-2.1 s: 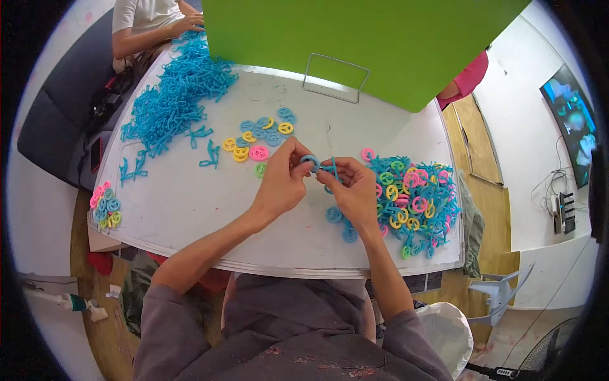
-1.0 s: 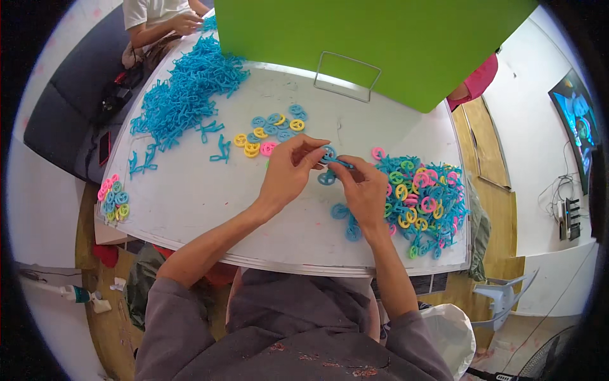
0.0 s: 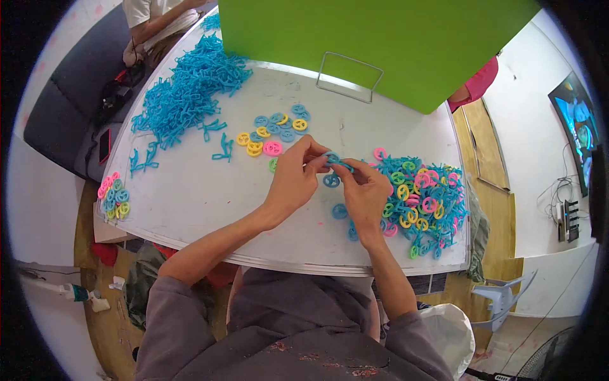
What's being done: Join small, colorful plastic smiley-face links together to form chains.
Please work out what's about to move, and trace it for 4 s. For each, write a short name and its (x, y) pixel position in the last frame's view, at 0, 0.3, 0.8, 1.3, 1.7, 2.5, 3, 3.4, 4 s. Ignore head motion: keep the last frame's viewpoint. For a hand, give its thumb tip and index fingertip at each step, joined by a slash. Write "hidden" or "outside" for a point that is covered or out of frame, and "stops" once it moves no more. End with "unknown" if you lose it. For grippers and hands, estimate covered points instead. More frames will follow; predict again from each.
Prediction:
blue plastic frame link with wheel: (343, 166) (336, 167) (363, 162) hidden hidden hidden hidden hidden hidden
light blue smiley wheel: (331, 158) (324, 161) (356, 159) hidden hidden hidden hidden hidden hidden
blue plastic frame link: (225, 149) (225, 149) (266, 148) (321, 150) (346, 152) (338, 161) (329, 168) (328, 165) (337, 163)
light blue smiley wheel: (287, 135) (287, 135) (287, 135) hidden hidden (316, 160) (312, 165) (312, 161) (320, 160)
left hand: (322, 156)/(325, 155) (317, 158)/(322, 154) (230, 140)/(224, 132) (308, 139)/(310, 137) (294, 142)/(296, 128) (315, 149)/(320, 146) (315, 155)/(317, 155) (312, 151)/(314, 150) (312, 152)/(319, 149)
right hand: (340, 167)/(343, 161) (335, 171)/(337, 164) (365, 165)/(366, 154) (323, 170)/(330, 147) (340, 156)/(343, 148) (334, 164)/(334, 156) (329, 173)/(327, 165) (330, 171)/(328, 163) (334, 168)/(334, 163)

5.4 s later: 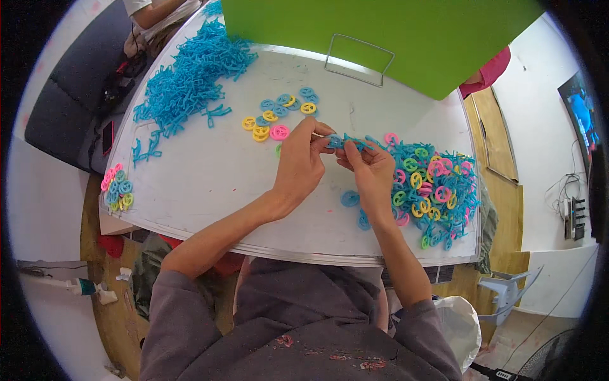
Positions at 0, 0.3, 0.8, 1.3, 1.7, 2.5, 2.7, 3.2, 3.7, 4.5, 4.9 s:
blue plastic frame link: (354, 143) (356, 136) (370, 133) (356, 144) (353, 147) (351, 143) (353, 144) (349, 142) (347, 145) (369, 141) (367, 157)
light blue smiley wheel: (334, 142) (336, 136) (366, 158) hidden hidden (349, 166) (349, 165) (346, 162) (340, 170) (366, 165) hidden
light blue smiley wheel: (281, 111) (281, 111) (300, 118) (323, 127) (326, 136) (332, 141) (332, 141) (332, 138) (330, 141) (355, 139) (364, 153)
left hand: (322, 138)/(327, 137) (326, 135)/(328, 132) (308, 121)/(309, 109) (325, 129)/(330, 121) (331, 139)/(334, 137) (328, 143)/(338, 129) (331, 139)/(338, 124) (328, 136)/(335, 135) (324, 140)/(327, 137) (293, 115)/(295, 105) (273, 114)/(274, 110)
right hand: (347, 144)/(343, 143) (351, 140)/(351, 134) (372, 129)/(365, 125) (353, 143)/(350, 137) (347, 148)/(347, 142) (344, 145)/(346, 137) (346, 145)/(349, 139) (343, 147)/(345, 140) (339, 147)/(339, 143) (363, 142)/(363, 136) (379, 162)/(362, 143)

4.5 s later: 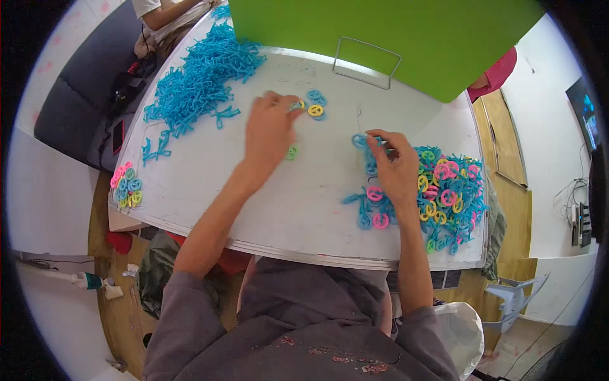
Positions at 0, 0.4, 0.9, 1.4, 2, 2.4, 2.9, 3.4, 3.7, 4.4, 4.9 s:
blue plastic frame link: (373, 143) (371, 159) (371, 159) hidden hidden hidden hidden hidden hidden hidden hidden
light blue smiley wheel: (360, 141) (368, 155) (368, 155) hidden hidden hidden hidden hidden hidden hidden hidden
blue plastic frame link: (226, 115) (226, 115) (234, 111) (336, 140) (348, 150) (349, 150) (348, 149) (352, 148) (354, 147) (363, 144) (382, 146)
yellow smiley wheel: (281, 117) (281, 117) (281, 117) (281, 117) (299, 124) (323, 140) (327, 141) (333, 144) (335, 144) (337, 144) (369, 168)
left hand: (298, 117)/(300, 107) (279, 116)/(280, 112) (235, 107)/(232, 102) (320, 129)/(324, 123) (294, 118)/(291, 119) (319, 131)/(320, 135) (319, 135)/(318, 135) (320, 140)/(320, 142) (322, 143)/(322, 145) (339, 150)/(339, 139) (328, 138)/(330, 121)
right hand: (368, 144)/(368, 138) (384, 164)/(367, 144) (382, 165)/(364, 148) (339, 153)/(338, 139) (347, 154)/(349, 146) (352, 156)/(348, 147) (345, 156)/(345, 149) (348, 151)/(342, 150) (351, 148)/(345, 153) (358, 147)/(360, 137) (368, 139)/(365, 129)

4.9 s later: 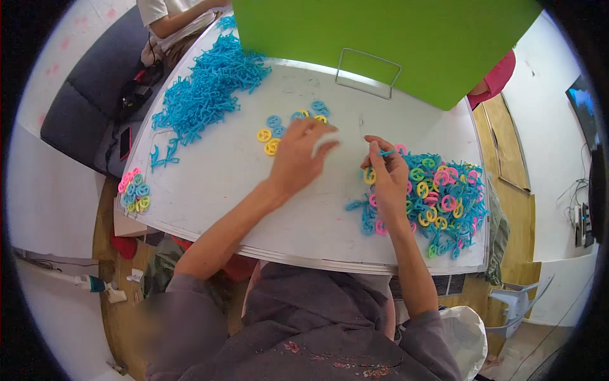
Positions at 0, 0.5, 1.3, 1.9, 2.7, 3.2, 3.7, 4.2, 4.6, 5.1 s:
blue plastic frame link: (383, 154) (375, 153) (366, 157) (361, 152) (362, 153) (358, 156) (357, 154) (377, 161) (373, 172) (373, 172)
yellow smiley wheel: (370, 175) (367, 175) (355, 180) (355, 177) (354, 173) (350, 174) (350, 167) (365, 185) stops
yellow smiley wheel: (321, 119) (326, 120) (343, 151) (343, 145) (351, 145) (349, 146) (347, 146) (364, 161) (377, 173) (392, 187)
left hand: (331, 147)/(333, 131) (319, 120)/(324, 115) (339, 146)/(338, 146) (344, 143)/(340, 140) (345, 142)/(350, 134) (342, 143)/(345, 134) (342, 144)/(348, 135) (260, 109)/(262, 101) (228, 101)/(231, 96) (230, 115)/(225, 108)
right hand: (370, 148)/(367, 138) (366, 150)/(363, 147) (356, 155)/(353, 154) (356, 158)/(362, 141) (361, 154)/(361, 153) (360, 154)/(357, 157) (360, 155)/(361, 150) (373, 159)/(378, 157) (374, 154)/(379, 152) (407, 144)/(407, 139)

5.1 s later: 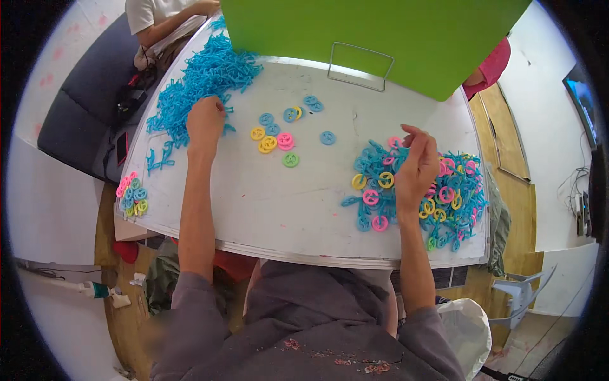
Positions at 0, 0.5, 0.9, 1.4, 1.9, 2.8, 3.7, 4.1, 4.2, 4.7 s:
light blue smiley wheel: (327, 138) (327, 138) (327, 138) (327, 138) (327, 138) (327, 138) (327, 138) (334, 135) (335, 134) (345, 143)
blue plastic frame link: hidden (224, 111) (215, 102) (320, 147) (330, 157) (357, 146) (358, 146) (364, 143) stops
blue plastic frame link: (226, 128) (226, 128) (221, 110) (323, 158) (323, 175) (341, 153) (337, 177) stops
left hand: (222, 115)/(217, 108) (222, 116)/(219, 109) (210, 104)/(212, 96) (325, 142)/(333, 137) (324, 163)/(335, 157) (333, 162)/(336, 156) (325, 139)/(331, 124) (328, 140)/(331, 129) (331, 135)/(334, 128) (340, 139)/(346, 132)
right hand: (400, 135)/(400, 130) (374, 151)/(378, 143) (378, 142)/(381, 134) (334, 167)/(340, 137) (338, 166)/(340, 145) (361, 145)/(367, 143) (351, 153)/(354, 140) (358, 147)/(358, 138) stops

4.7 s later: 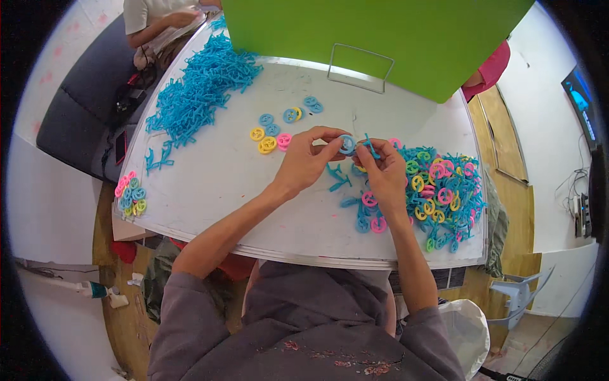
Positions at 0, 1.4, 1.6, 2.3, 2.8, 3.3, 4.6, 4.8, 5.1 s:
blue plastic frame link: (368, 146) (370, 148) (370, 148) (367, 149) (360, 150) (362, 150) (348, 161) stops
left hand: (341, 140)/(347, 133) (342, 147)/(346, 134) (344, 150)/(350, 135) (341, 147)/(349, 144) (338, 150)/(345, 146) (331, 149)/(343, 138) (335, 145)/(340, 132) stops
right hand: (359, 147)/(360, 141) (361, 149)/(361, 146) (361, 149)/(361, 146) (359, 150)/(360, 148) (352, 153)/(353, 150) (354, 150)/(352, 143) (347, 156)/(346, 158) stops

